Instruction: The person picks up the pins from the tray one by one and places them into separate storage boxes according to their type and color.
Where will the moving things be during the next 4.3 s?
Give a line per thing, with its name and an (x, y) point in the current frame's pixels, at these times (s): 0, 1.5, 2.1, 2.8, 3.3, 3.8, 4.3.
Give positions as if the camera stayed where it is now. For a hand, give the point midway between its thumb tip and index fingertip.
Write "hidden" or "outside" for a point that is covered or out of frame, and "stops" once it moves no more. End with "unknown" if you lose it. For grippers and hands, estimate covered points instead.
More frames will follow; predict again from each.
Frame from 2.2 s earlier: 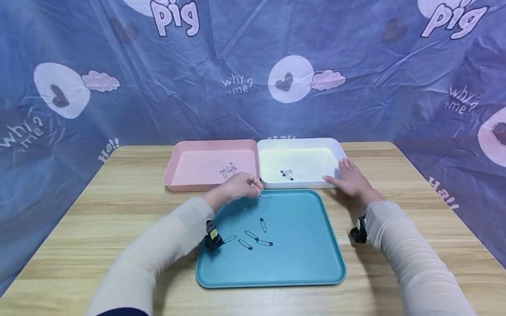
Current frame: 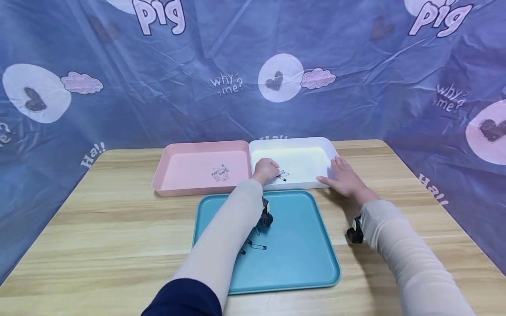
black safety pin: (256, 227) (256, 227) (256, 227) (255, 227) (258, 226) (264, 211) (278, 185)
left hand: (284, 171) (269, 194) (261, 216) (260, 224) (259, 224) (263, 211) (277, 185)

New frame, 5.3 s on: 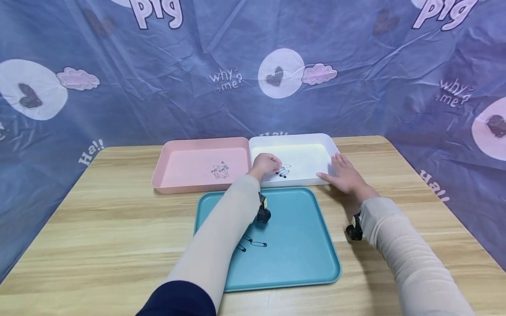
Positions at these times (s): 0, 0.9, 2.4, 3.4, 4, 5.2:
left hand: (286, 165) (287, 168) (275, 172) (252, 207) (249, 230) (246, 229)

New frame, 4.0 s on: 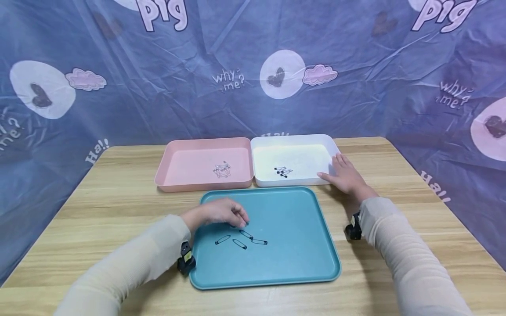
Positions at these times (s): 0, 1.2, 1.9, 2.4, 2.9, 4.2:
black safety pin: (246, 234) (247, 228) (269, 195) (279, 169) (282, 164) hidden
left hand: (250, 227) (247, 226) (270, 193) (279, 172) (283, 162) (284, 156)

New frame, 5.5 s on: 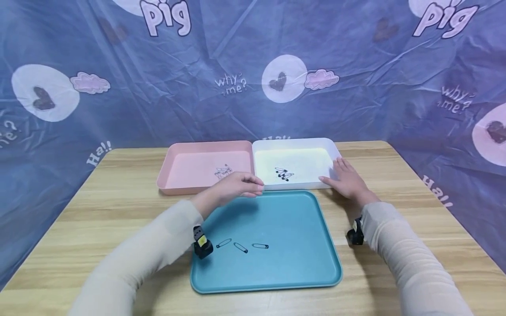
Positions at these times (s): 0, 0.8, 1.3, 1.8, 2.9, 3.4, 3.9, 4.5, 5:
black safety pin: (224, 243) (224, 243) (224, 243) (224, 242) (230, 220) (248, 204) (263, 186) (279, 169) (288, 167)
left hand: (267, 188) (239, 219) (229, 237) (223, 247) (229, 222) (247, 204) (264, 187) (279, 171) (289, 167)

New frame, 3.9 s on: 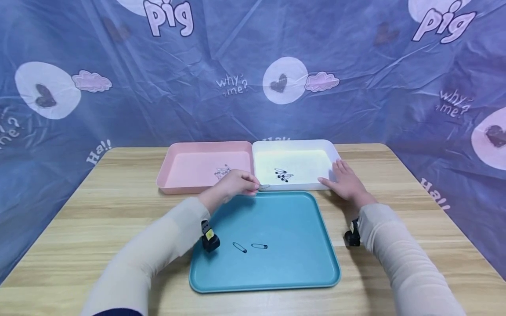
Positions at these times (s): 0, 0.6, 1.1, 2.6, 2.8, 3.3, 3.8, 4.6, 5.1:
black safety pin: (263, 186) (279, 170) (288, 168) hidden hidden hidden hidden hidden hidden
left hand: (264, 187) (279, 172) (289, 168) (298, 167) (297, 170) (286, 175) (271, 191) (248, 223) (243, 236)

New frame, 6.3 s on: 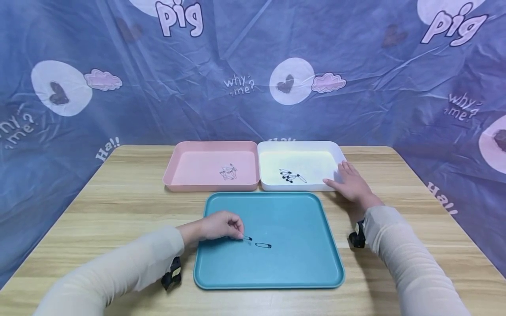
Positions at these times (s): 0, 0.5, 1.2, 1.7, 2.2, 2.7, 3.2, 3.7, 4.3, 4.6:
black safety pin: (246, 238) (264, 210) (285, 171) (290, 166) (291, 170) (290, 171) hidden hidden hidden hidden
left hand: (247, 239) (265, 210) (285, 174) (291, 167) (294, 168) (295, 167) (293, 166) (292, 171) (282, 187) (276, 201)

